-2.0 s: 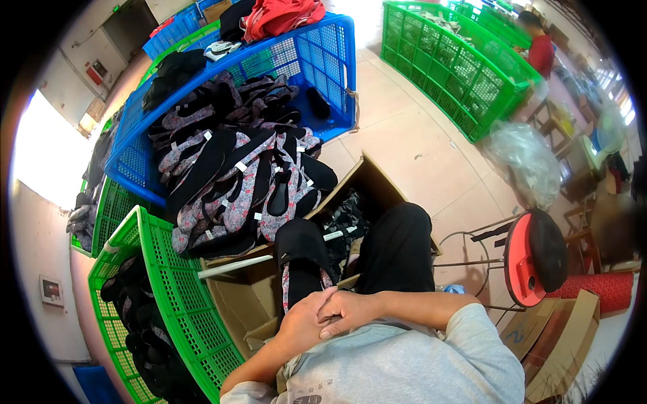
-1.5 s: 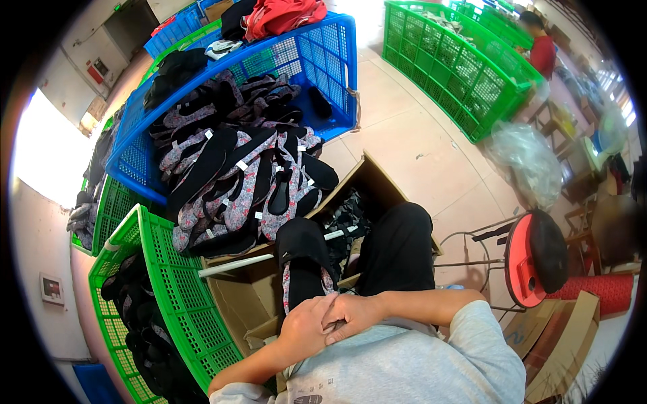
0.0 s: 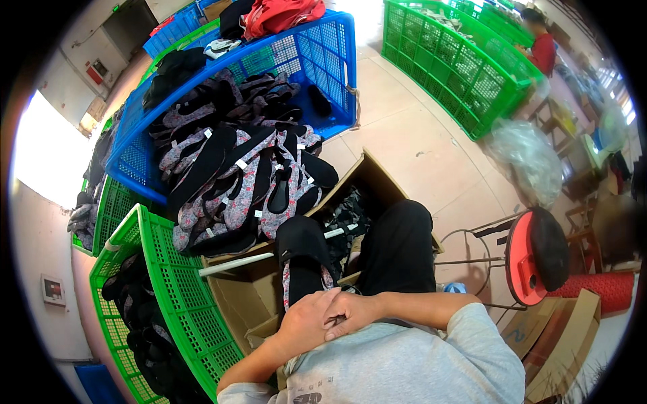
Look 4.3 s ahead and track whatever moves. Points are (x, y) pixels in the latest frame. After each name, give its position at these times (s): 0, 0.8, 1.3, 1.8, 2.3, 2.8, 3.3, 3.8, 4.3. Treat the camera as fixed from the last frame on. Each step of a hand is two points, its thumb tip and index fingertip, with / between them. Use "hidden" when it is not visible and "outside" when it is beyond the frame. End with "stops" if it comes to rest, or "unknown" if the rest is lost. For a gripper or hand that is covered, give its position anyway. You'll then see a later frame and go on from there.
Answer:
black fabric shoe upper with floral lining: (305, 273) (305, 273) (305, 273) (305, 273) (305, 273) (305, 273) (305, 273) (305, 273) (303, 286)
small dark thread snips: hidden hidden (362, 272) (366, 267) (374, 262) (382, 255) (383, 250) (370, 250) (352, 253)
left hand: (338, 320)/(338, 290) (342, 312)/(336, 283) (244, 290)/(227, 273) (245, 317)/(248, 301) (196, 301)/(184, 285) (196, 321)/(179, 297) (146, 314)/(126, 300) (157, 336)/(150, 331) (304, 266)/(305, 249)
right hand: (331, 340)/(331, 331) (328, 332)/(330, 323) (357, 271)/(350, 277) (360, 265)/(355, 271) (364, 262)/(358, 268) (369, 255)/(364, 259) (370, 252)/(366, 255) (356, 256)/(349, 253) (341, 255)/(331, 254)

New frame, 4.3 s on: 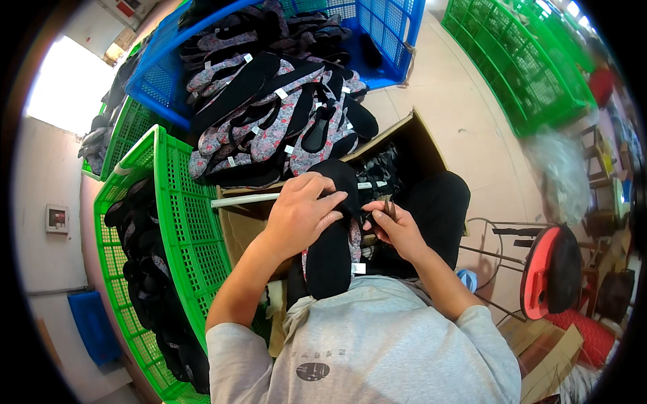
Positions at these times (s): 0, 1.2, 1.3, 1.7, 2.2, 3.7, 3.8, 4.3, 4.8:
small dark thread snips: (387, 212) (358, 206) (358, 205) (358, 205) (394, 214) (399, 204) (401, 202) (400, 198) (403, 195)
left hand: (336, 216)/(342, 197) (344, 191)/(342, 189) (345, 191)/(342, 189) (348, 189)/(345, 187) (373, 169)/(373, 151) (388, 165)/(370, 143) (389, 165)/(375, 145) (390, 165)/(379, 149) (386, 171)/(390, 156)
right hand: (375, 212)/(365, 209) (359, 214)/(363, 205) (358, 212)/(363, 204) (359, 210)/(363, 204) (378, 215)/(377, 207) (380, 202)/(374, 195) (382, 199)/(376, 193) (385, 198)/(377, 192) (390, 191)/(383, 198)

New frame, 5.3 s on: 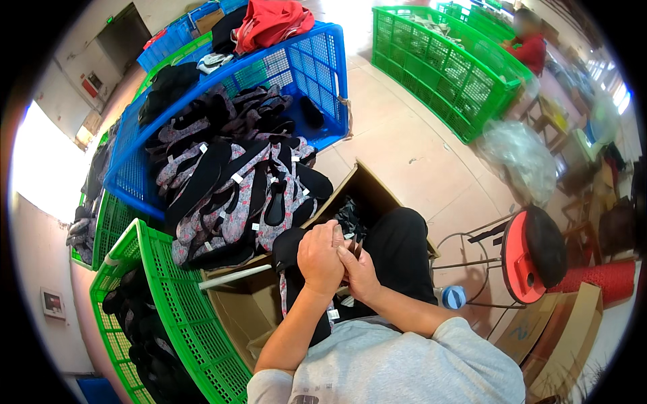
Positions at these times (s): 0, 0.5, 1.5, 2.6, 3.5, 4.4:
small dark thread snips: (355, 248) (357, 257) (327, 258) (299, 258) (301, 258) (368, 244)
left hand: (339, 230)/(336, 225) (245, 266)/(243, 262) (293, 261)/(290, 258) (286, 250)/(288, 251) (289, 246)/(290, 249) (334, 245)/(329, 246)
right hand: (342, 247)/(336, 254) (339, 262)/(338, 255) (313, 270)/(309, 256) (302, 264)/(301, 253) (307, 262)/(303, 254) (350, 249)/(343, 241)

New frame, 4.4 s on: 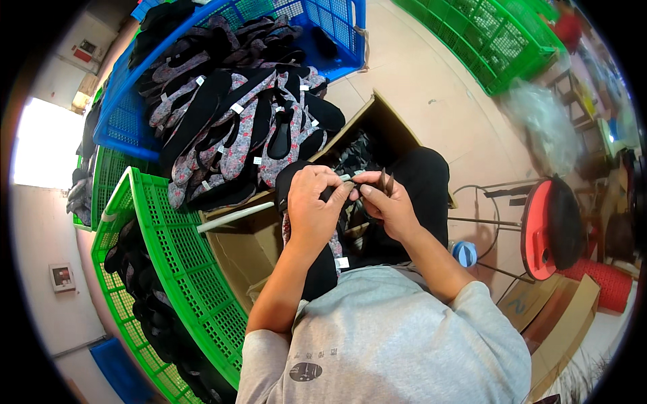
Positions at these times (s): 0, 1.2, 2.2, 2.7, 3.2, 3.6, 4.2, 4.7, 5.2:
small dark thread snips: (386, 185) (378, 189) (379, 190) (377, 192) (375, 194) (371, 196) (370, 194) (370, 195) (370, 201)
left hand: (347, 183)/(340, 185) (343, 195)/(340, 203) (345, 193)/(344, 204) (348, 196)/(339, 206) (342, 196)/(336, 207) (337, 196)/(338, 205) stops
right hand: (365, 188)/(357, 179) (353, 196)/(352, 195) (355, 194)/(354, 197) (355, 195)/(354, 198) (350, 197)/(349, 199) (345, 201)/(344, 197) (345, 198)/(344, 198) (346, 199)/(346, 203) (343, 204)/(345, 201)

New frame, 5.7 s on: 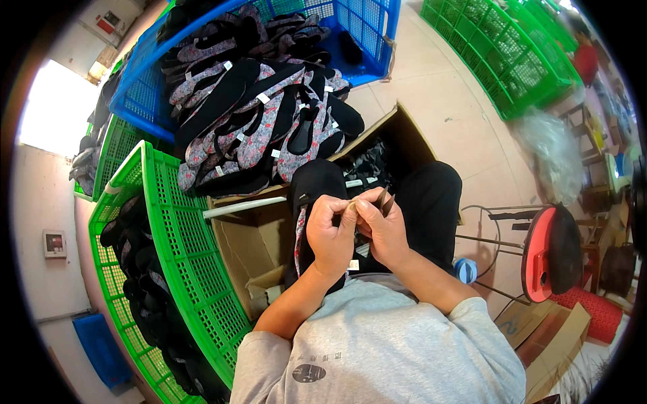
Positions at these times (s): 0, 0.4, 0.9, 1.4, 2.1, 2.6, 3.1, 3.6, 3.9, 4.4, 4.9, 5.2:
left hand: (353, 203)/(348, 210) (351, 203)/(349, 211) (349, 204)/(346, 209) (348, 203)/(345, 209) (353, 204)/(350, 212) (353, 203)/(348, 212) (355, 204)/(351, 216) (354, 204)/(350, 214) (353, 204)/(348, 214) (319, 216)/(322, 218) (293, 211)/(296, 227) (290, 212)/(297, 220)

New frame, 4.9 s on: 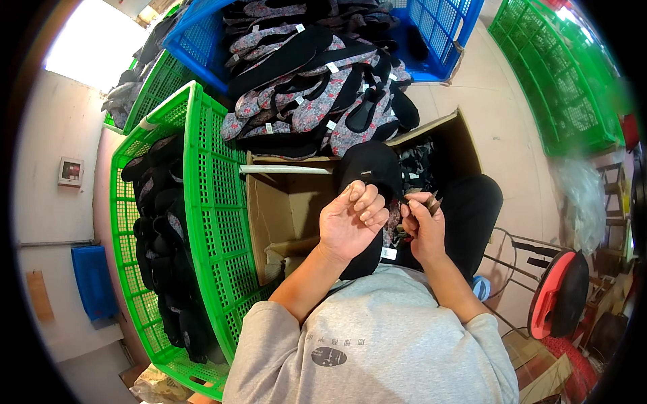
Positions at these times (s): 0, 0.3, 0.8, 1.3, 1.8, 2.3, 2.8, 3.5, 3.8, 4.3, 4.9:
black fabric shoe upper with floral lining: (370, 230) (370, 230) (365, 220) (360, 230) (360, 233) (319, 208) (347, 188) (437, 201) (391, 211) (375, 197) (368, 198)
small dark thread snips: (431, 206) (437, 202) (411, 217) (411, 222) (405, 225) (419, 216) (400, 212) (466, 213) (439, 193) (400, 168) (379, 163)
left hand: (351, 184)/(351, 201) (347, 184)/(352, 195) (357, 209)/(351, 199) (351, 221)/(339, 210) (338, 220)/(328, 224) (287, 191)/(296, 190) (313, 172)/(318, 178) (420, 184)/(419, 193) (375, 193)/(382, 200) (369, 192)/(359, 191) (362, 207)/(363, 209)
right hand: (412, 201)/(410, 197) (417, 198)/(417, 192) (390, 226)/(400, 216) (389, 229)/(403, 227) (387, 233)/(398, 231) (398, 223)/(402, 211) (377, 219)/(381, 195) (443, 211)/(450, 195) (396, 216)/(399, 199) (371, 193)/(380, 188) (362, 177)/(370, 178)

